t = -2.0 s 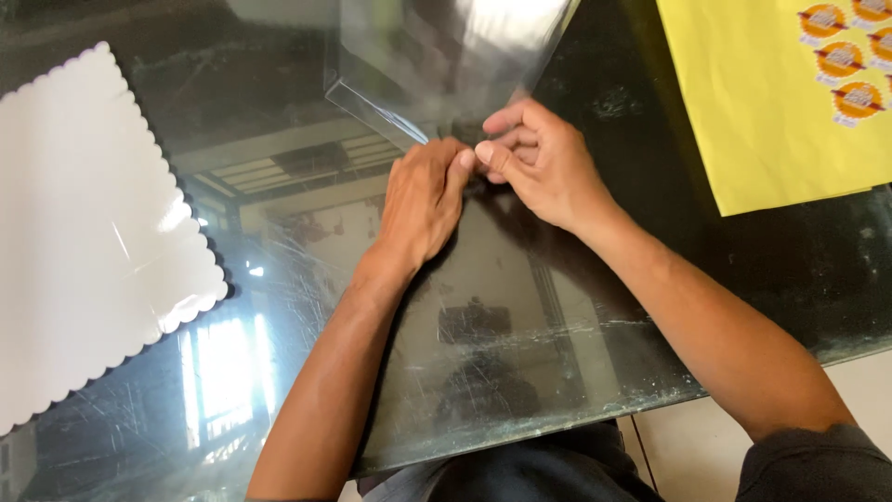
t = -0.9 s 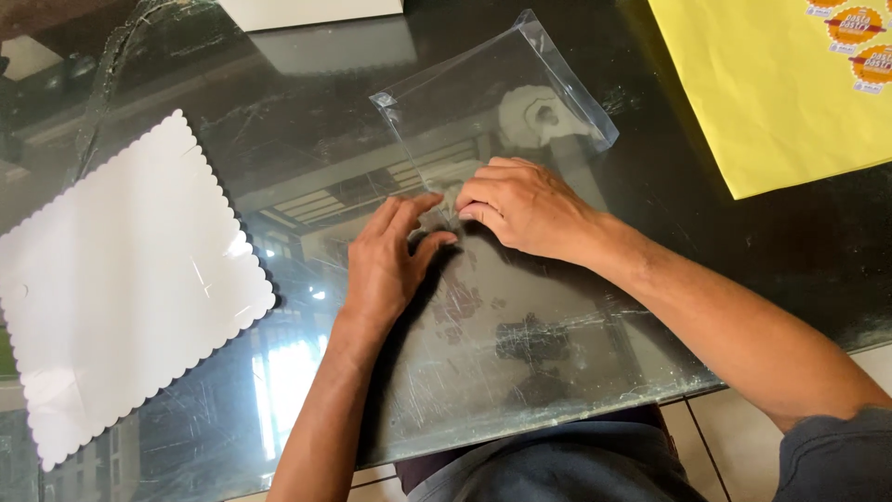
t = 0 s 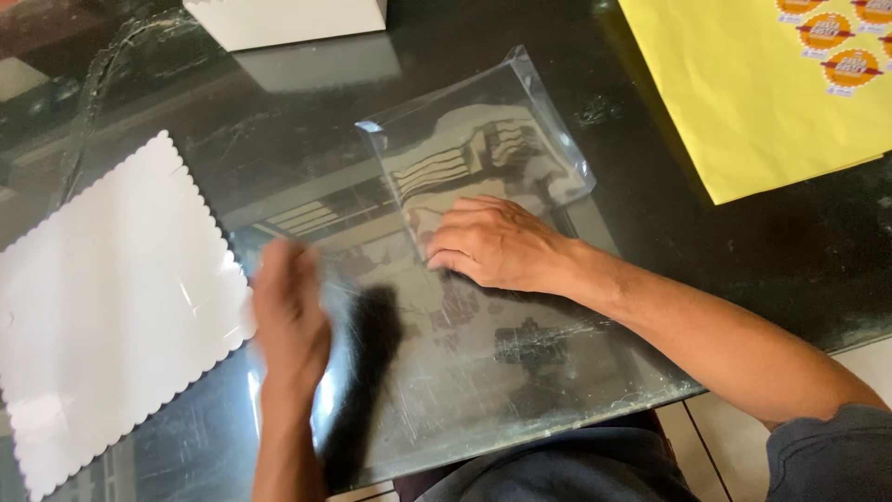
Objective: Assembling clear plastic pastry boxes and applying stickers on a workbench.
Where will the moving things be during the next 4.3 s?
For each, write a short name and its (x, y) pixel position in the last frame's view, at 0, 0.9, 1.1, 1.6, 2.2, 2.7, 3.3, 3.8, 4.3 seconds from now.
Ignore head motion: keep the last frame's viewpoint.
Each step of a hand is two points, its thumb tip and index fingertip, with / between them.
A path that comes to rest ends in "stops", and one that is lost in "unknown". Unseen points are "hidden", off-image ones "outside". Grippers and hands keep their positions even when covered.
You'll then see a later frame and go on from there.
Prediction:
clear plastic box lid: (477, 156) (399, 208) (407, 197) (382, 192) (384, 180) (376, 192) (352, 137) (360, 140) (359, 151)
left hand: (304, 259)/(308, 265) (465, 294)/(462, 247) (400, 307)/(410, 286) (515, 267)/(466, 248) (464, 223)/(451, 239) (476, 233)/(463, 236) (478, 223)/(465, 221) (475, 232)/(466, 229) (478, 236)/(469, 222)
right hand: (441, 257)/(439, 251) (451, 152)/(469, 119) (500, 174)/(512, 174) (472, 218)/(494, 220) (471, 221)/(489, 229) (482, 232)/(493, 236) (484, 215)/(487, 208) (489, 228)/(492, 223) (485, 235)/(489, 226)

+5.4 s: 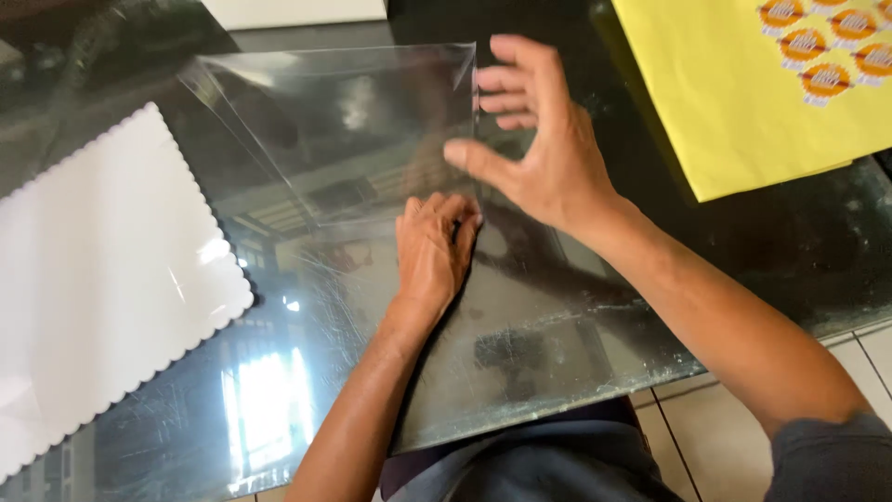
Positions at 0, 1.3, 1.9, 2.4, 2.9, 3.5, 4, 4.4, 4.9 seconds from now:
clear plastic box lid: (355, 132) (399, 114) (378, 139) (376, 134) (374, 145) (368, 153) (374, 120) (365, 113) (351, 139)
left hand: (479, 219)/(473, 217) (473, 114)/(466, 112) (476, 131)/(466, 131) (469, 126)/(470, 124) (476, 125)/(473, 120) (480, 126)/(475, 126) (470, 127)/(469, 119) (467, 127)/(470, 124) (461, 121)/(447, 118)
right hand: (453, 164)/(498, 57) (498, 119)/(495, 113) (500, 126)/(495, 123) (499, 127)/(496, 122) (502, 127)/(503, 124) (499, 131)/(504, 125) (487, 142)/(497, 132) (478, 157)/(480, 92) (483, 142)/(483, 73)

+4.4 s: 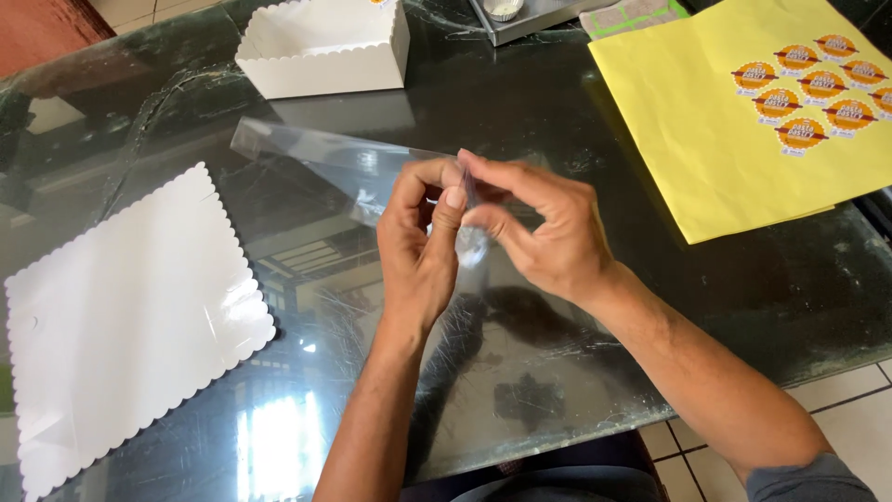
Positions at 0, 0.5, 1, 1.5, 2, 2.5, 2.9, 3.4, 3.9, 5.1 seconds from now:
clear plastic box lid: (371, 179) (360, 199) (428, 273) (435, 267) (433, 267) (431, 268) (436, 284) (434, 297) (426, 288) (418, 293)
left hand: (459, 185)/(462, 182) (455, 180)/(443, 177) (419, 252)/(412, 223) (496, 300)/(452, 210) (499, 290)/(447, 208) (505, 290)/(451, 209) (393, 248)/(378, 201) (309, 272)/(309, 262) (335, 256)/(327, 253) (309, 235)/(296, 221)
right hand: (470, 210)/(468, 157) (474, 197)/(472, 140) (518, 191)/(514, 179) (495, 225)/(512, 200) (472, 197)/(490, 167) (530, 248)/(549, 214) (525, 192)/(533, 190) (451, 209)/(462, 206) (367, 287)/(361, 279) (438, 316)/(399, 314)

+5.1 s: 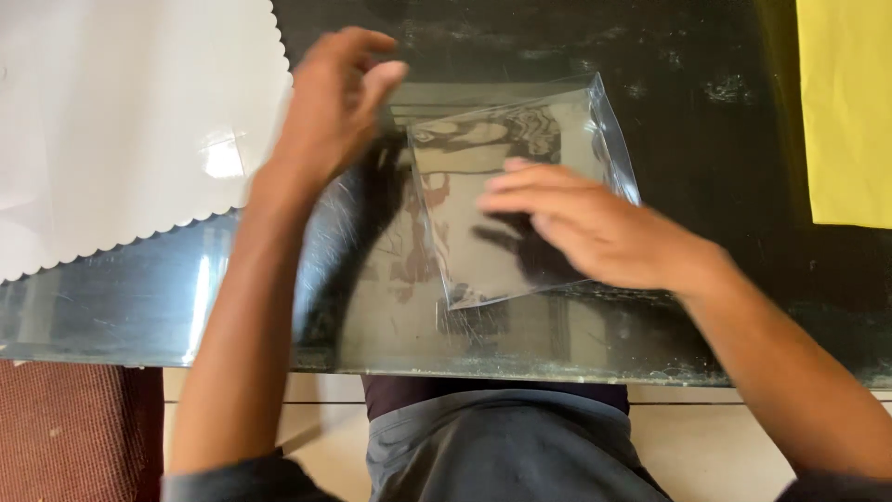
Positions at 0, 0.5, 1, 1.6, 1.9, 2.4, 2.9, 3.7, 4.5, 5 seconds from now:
clear plastic box lid: (523, 192) (542, 177) (538, 190) (528, 197) (559, 191) (556, 193) (563, 188) (559, 240) (553, 254) (547, 253)
left hand: (397, 72)/(384, 45) (479, 305)/(476, 290) (474, 308)/(458, 300) (419, 161)/(399, 132) (472, 231)/(429, 195) (438, 220)/(433, 226) (442, 229)/(432, 235) (523, 144)/(518, 121) (537, 117)/(528, 111) (552, 138)/(547, 106)
right hand: (538, 225)/(490, 209) (504, 307)/(503, 286) (593, 286)/(579, 279) (637, 208)/(659, 223) (582, 191)/(615, 105) (451, 184)/(468, 154) (476, 106)/(487, 82) (671, 166)/(656, 151) (585, 137)/(582, 126) (664, 176)/(671, 176)

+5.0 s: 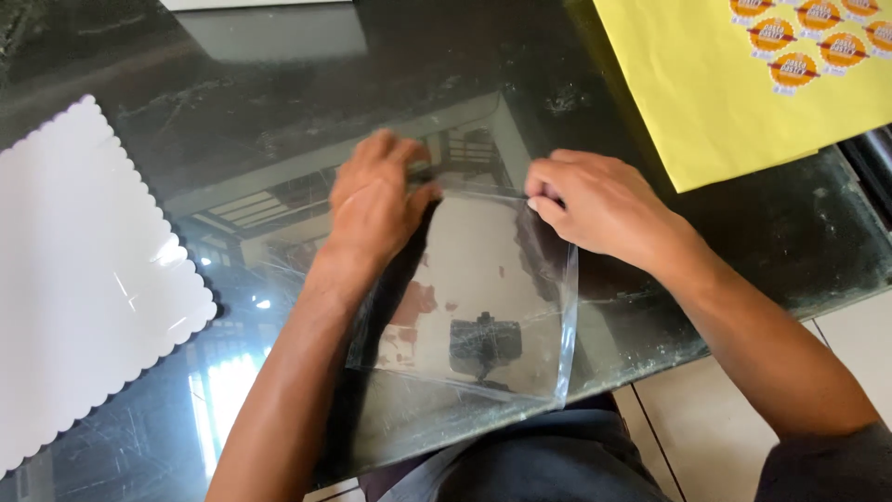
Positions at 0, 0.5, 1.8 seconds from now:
clear plastic box lid: (470, 293) (387, 78) (437, 226)
left hand: (435, 193)/(420, 167) (232, 153)/(213, 88) (311, 335)/(298, 315)
right hand: (537, 201)/(544, 198) (638, 67)/(639, 36) (579, 272)/(576, 258)

